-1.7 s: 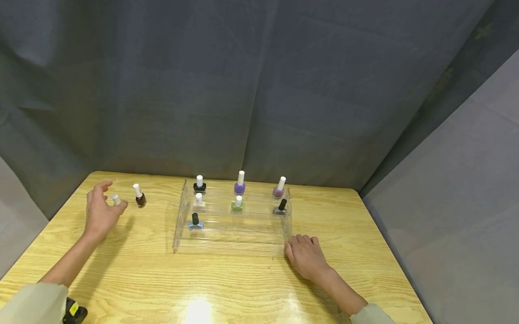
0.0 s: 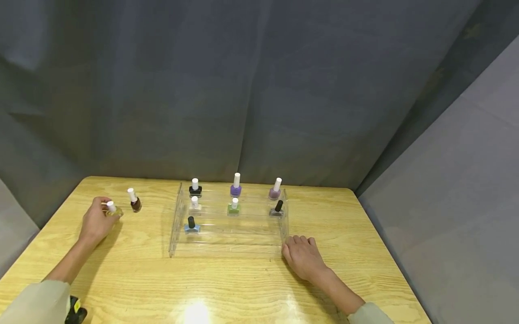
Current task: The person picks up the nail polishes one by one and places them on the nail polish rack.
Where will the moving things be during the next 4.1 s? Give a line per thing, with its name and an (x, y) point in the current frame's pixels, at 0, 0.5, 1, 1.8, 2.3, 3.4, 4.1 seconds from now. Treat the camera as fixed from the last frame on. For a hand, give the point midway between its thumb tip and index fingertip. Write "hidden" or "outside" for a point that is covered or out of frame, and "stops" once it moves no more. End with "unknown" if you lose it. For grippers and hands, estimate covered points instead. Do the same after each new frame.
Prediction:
yellow nail polish bottle with white cap: (114, 210) (115, 211) (116, 211) (151, 204) (185, 205) (222, 221) (231, 224)
left hand: (127, 206) (126, 208) (128, 207) (163, 203) (196, 204) (231, 219) (240, 223)

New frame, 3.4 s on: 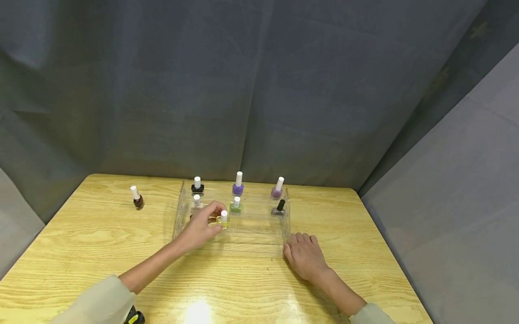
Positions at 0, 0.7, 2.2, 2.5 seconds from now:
yellow nail polish bottle with white cap: (224, 220) (233, 223) stops

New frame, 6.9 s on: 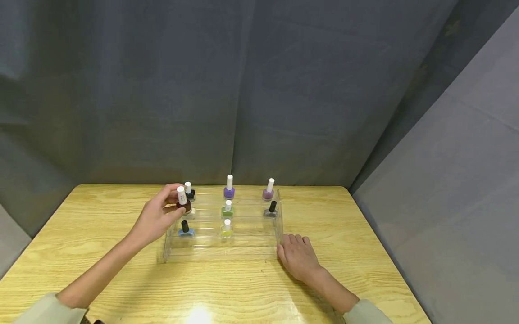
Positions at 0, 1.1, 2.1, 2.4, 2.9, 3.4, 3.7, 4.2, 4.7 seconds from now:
dark red nail polish bottle with white cap: (183, 200) (244, 218) (262, 219) (268, 222) (272, 226) stops
left hand: (195, 198) (254, 217) (272, 218) (277, 221) (280, 225) (282, 224) (283, 225) (280, 224) (269, 223)

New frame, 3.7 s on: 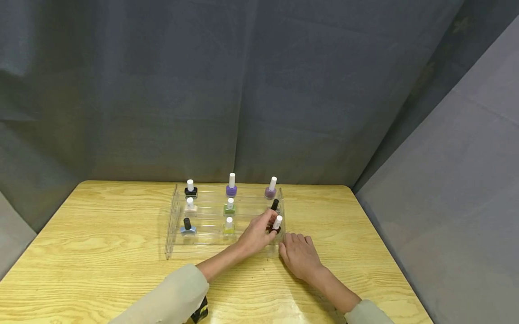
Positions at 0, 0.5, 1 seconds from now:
left hand: (285, 223) (282, 222) (271, 222)

